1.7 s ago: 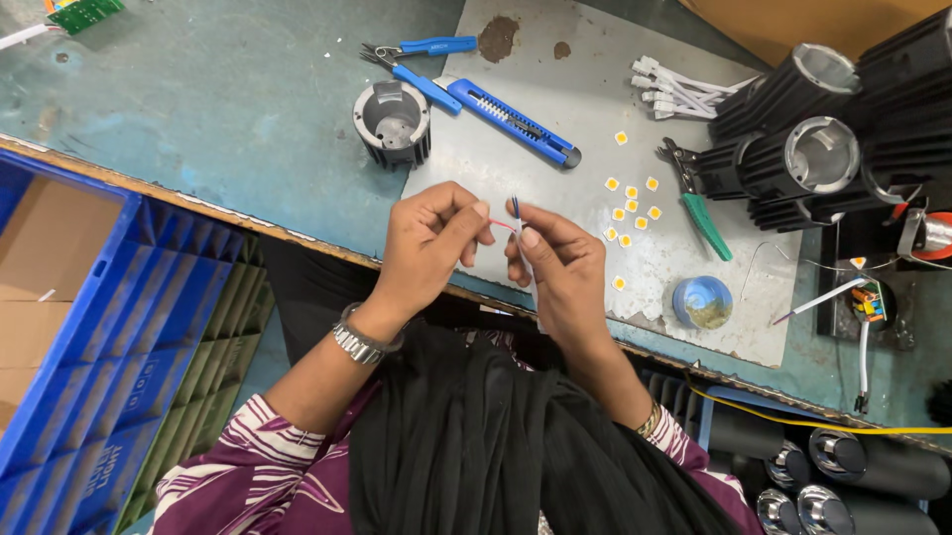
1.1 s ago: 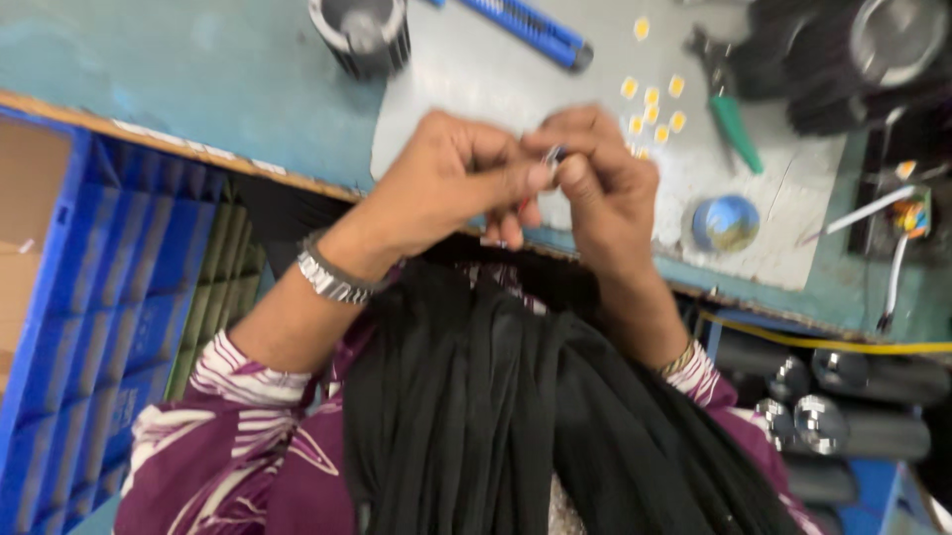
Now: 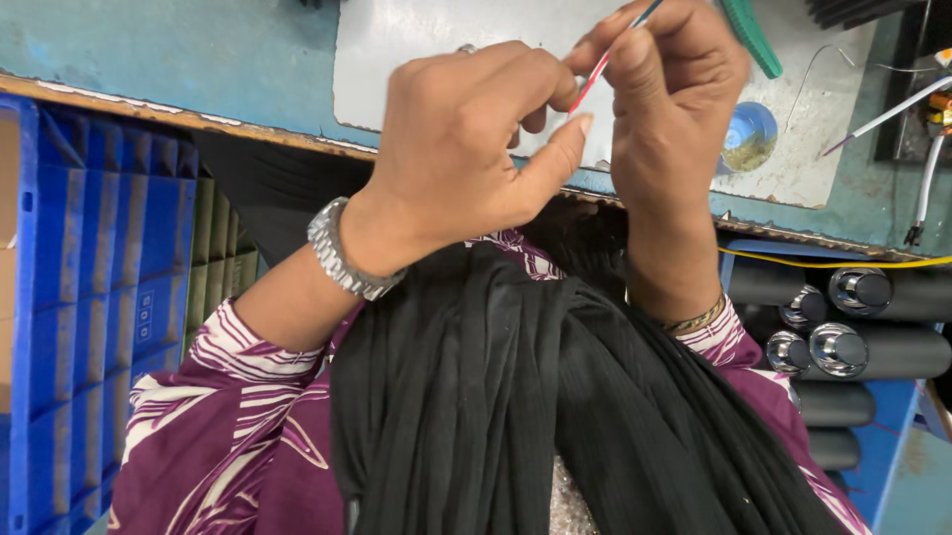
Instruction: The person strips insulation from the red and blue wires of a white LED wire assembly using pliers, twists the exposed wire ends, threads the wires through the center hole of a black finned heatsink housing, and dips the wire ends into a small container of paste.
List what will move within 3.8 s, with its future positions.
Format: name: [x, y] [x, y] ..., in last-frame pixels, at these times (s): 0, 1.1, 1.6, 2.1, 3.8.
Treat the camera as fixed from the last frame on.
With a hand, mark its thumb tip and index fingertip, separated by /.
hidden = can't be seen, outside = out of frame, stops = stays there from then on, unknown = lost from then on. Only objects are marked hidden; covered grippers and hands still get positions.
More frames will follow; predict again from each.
white cable with red and blue wires: [599, 70] hidden hidden [619, 162] [432, 84]
left hand: [588, 118]/[567, 99] [609, 40]/[594, 39] [611, 43]/[608, 31] outside/[575, 9] [434, 45]/outside
right hand: [629, 44]/[616, 46] [593, 42]/[622, 33] [597, 40]/[620, 11] [610, 55]/[624, 49] outside

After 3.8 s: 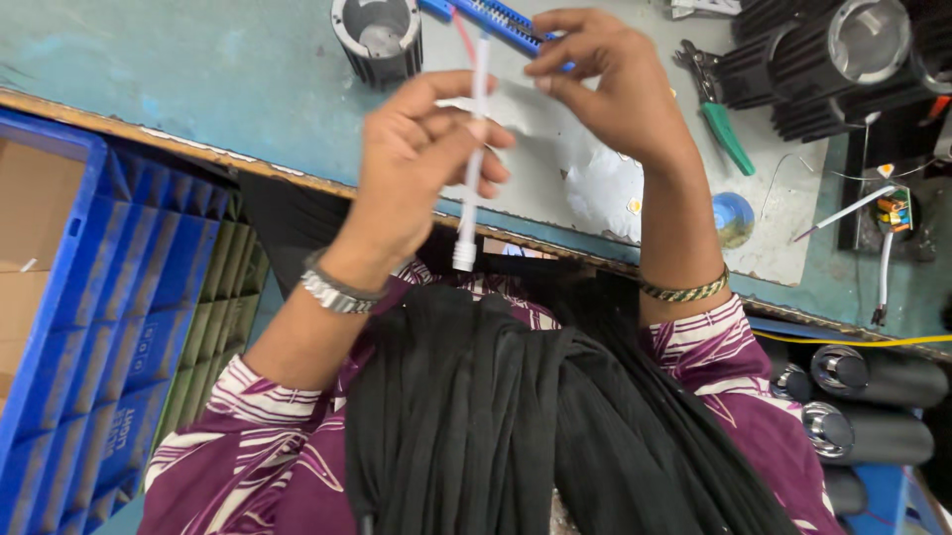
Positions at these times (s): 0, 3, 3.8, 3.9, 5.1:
white cable with red and blue wires: [474, 156] [468, 114] [497, 122] [498, 121] [520, 135]
blue-handled cutting pliers: [436, 6] hidden [549, 101] [551, 102] [581, 81]
left hand: [481, 126]/[491, 86] [459, 135]/[472, 106] [490, 134]/[502, 111] [490, 134]/[502, 111] [510, 142]/[512, 128]

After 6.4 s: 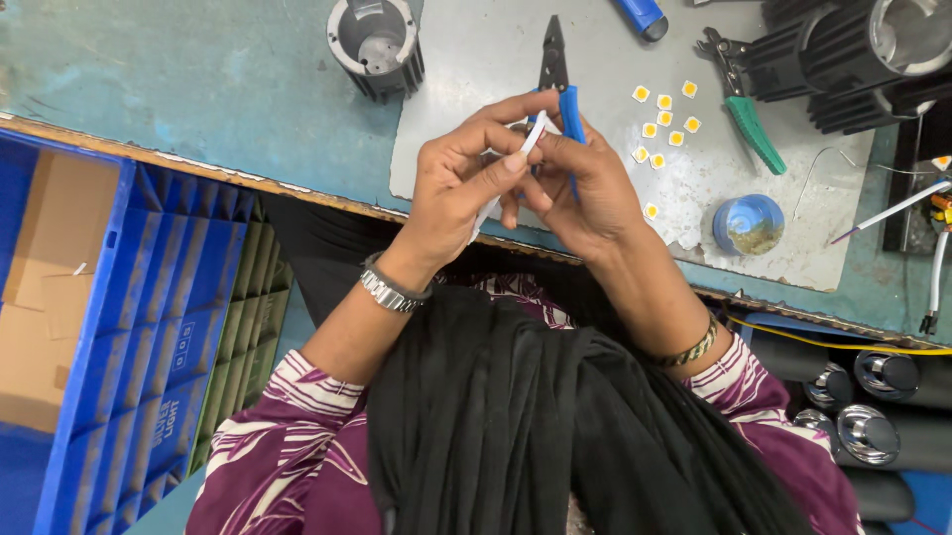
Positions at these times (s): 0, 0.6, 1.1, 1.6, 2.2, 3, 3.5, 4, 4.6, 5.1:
white cable with red and blue wires: [527, 146] [500, 109] [508, 127] [501, 129] [497, 130] [502, 123] [514, 103] [512, 105] [515, 103] [517, 121]
blue-handled cutting pliers: [559, 98] [586, 178] [574, 161] [573, 156] [571, 156] [571, 152] [587, 133] [583, 135] [579, 140] [579, 161]
left hand: [516, 155]/[532, 160] [488, 126]/[513, 112] [499, 144]/[514, 124] [498, 147]/[505, 131] [495, 144]/[502, 130] [496, 140]/[505, 128] [500, 121]/[523, 112] [506, 121]/[516, 122] [511, 126]/[512, 103] [512, 128]/[518, 117]
right hand: [543, 131]/[534, 107] [567, 201]/[587, 132] [556, 193]/[569, 128] [557, 195]/[558, 121] [555, 194]/[552, 121] [555, 184]/[552, 118] [570, 170]/[568, 101] [565, 170]/[563, 103] [570, 168]/[570, 112] [598, 201]/[590, 149]

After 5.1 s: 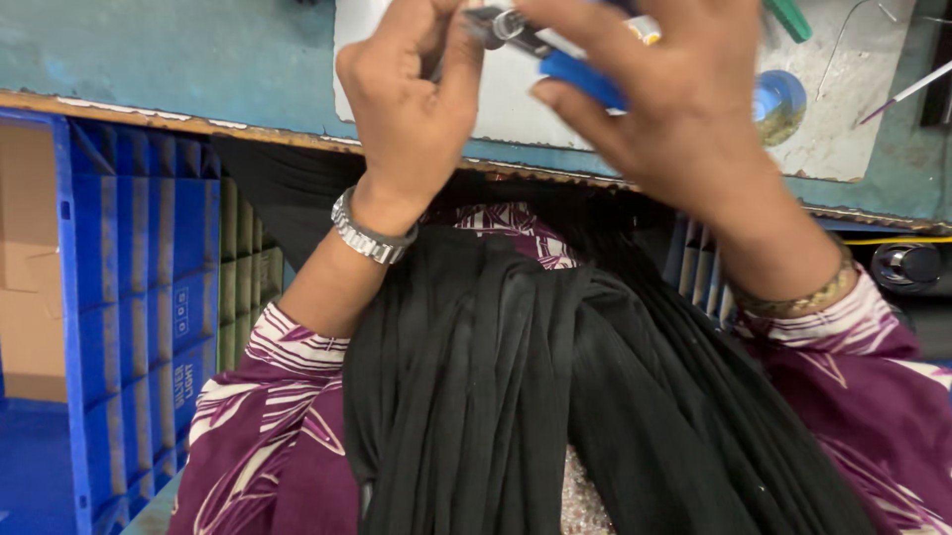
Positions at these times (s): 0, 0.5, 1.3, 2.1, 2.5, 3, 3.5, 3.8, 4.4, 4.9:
white cable with red and blue wires: [472, 9] outside [571, 21] [566, 17] [541, 33] [530, 35] [542, 51] [566, 35] [396, 61] outside
blue-handled cutting pliers: [550, 52] [587, 25] [672, 11] outside outside outside outside [626, 8] [587, 55] outside
left hand: [466, 19]/[471, 4] [471, 12]/[496, 9] [558, 41]/[580, 31] [556, 43]/[557, 37] [528, 49]/[525, 34] [526, 51]/[535, 51] [536, 56]/[552, 61] [558, 47]/[559, 51] [525, 44]/[544, 29] [517, 3]/[516, 4]
right hand: [578, 103]/[561, 33] [585, 71]/outside [604, 5]/outside outside [564, 17]/outside [573, 19]/outside [554, 40]/outside [565, 24]/outside [575, 10]/[579, 17] outside

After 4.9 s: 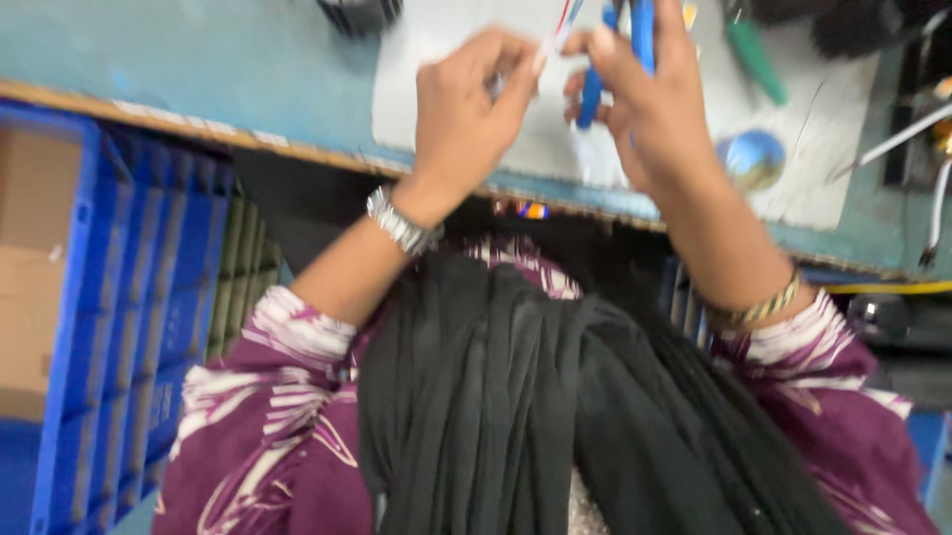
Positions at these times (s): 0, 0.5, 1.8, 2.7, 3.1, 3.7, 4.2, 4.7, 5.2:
white cable with red and blue wires: [546, 52] [535, 77] [551, 58] [550, 49] [550, 50] [557, 56] [562, 62] [567, 54] [564, 48]
blue-handled cutting pliers: [617, 45] [600, 110] [605, 100] [608, 89] [607, 92] [609, 104] [620, 96] [628, 70] [624, 73]
left hand: [533, 56]/[531, 57] [521, 80]/[542, 75] [540, 77]/[555, 68] [540, 69]/[551, 56] [541, 71]/[545, 56] [551, 67]/[551, 73] [557, 67]/[555, 75] [560, 65]/[560, 67] [555, 65]/[560, 55]
right hand: [602, 53]/[613, 18] [570, 140]/[592, 76] [574, 133]/[590, 68] [576, 128]/[594, 55] [580, 124]/[595, 58] [573, 130]/[603, 62] [592, 119]/[616, 57] [590, 112]/[611, 40] [586, 116]/[605, 42]

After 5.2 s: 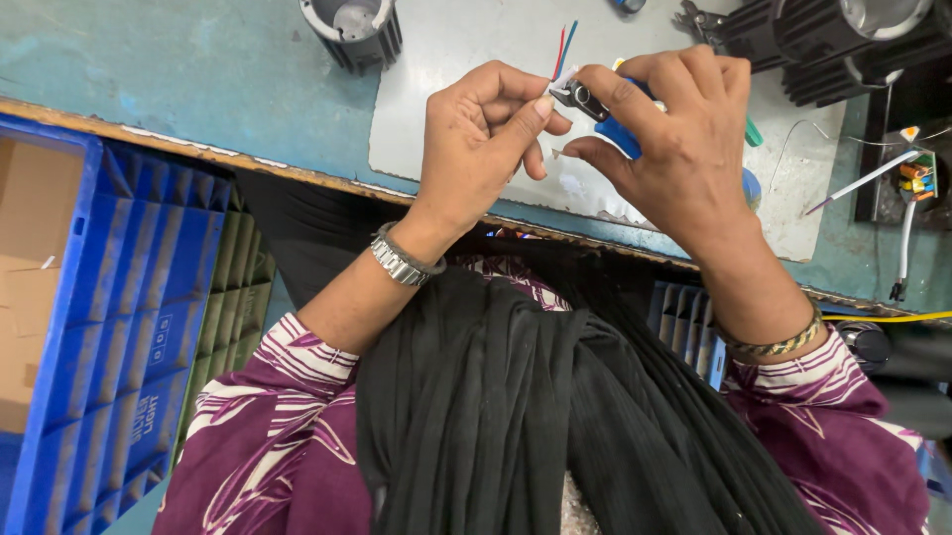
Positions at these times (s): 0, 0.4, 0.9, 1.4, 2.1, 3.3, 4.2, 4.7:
white cable with red and blue wires: [553, 88] [548, 89] [496, 69] [445, 72] [455, 78] [510, 174] [595, 133] [644, 161]
blue-handled cutting pliers: [608, 114] [603, 117] [538, 90] [497, 8] [491, 34] [497, 57] stops
left hand: [544, 103]/[550, 93] [541, 103]/[549, 93] [492, 83]/[497, 73] [445, 86]/[444, 73] [457, 93]/[453, 70] [500, 107]/[494, 93] [565, 111]/[569, 108] unknown
right hand: [574, 151]/[592, 84] [570, 155]/[587, 84] [535, 124]/[538, 63] outside [492, 67]/[488, 16] [526, 107]/[523, 125] [608, 137]/[608, 139] [658, 184]/[662, 157]

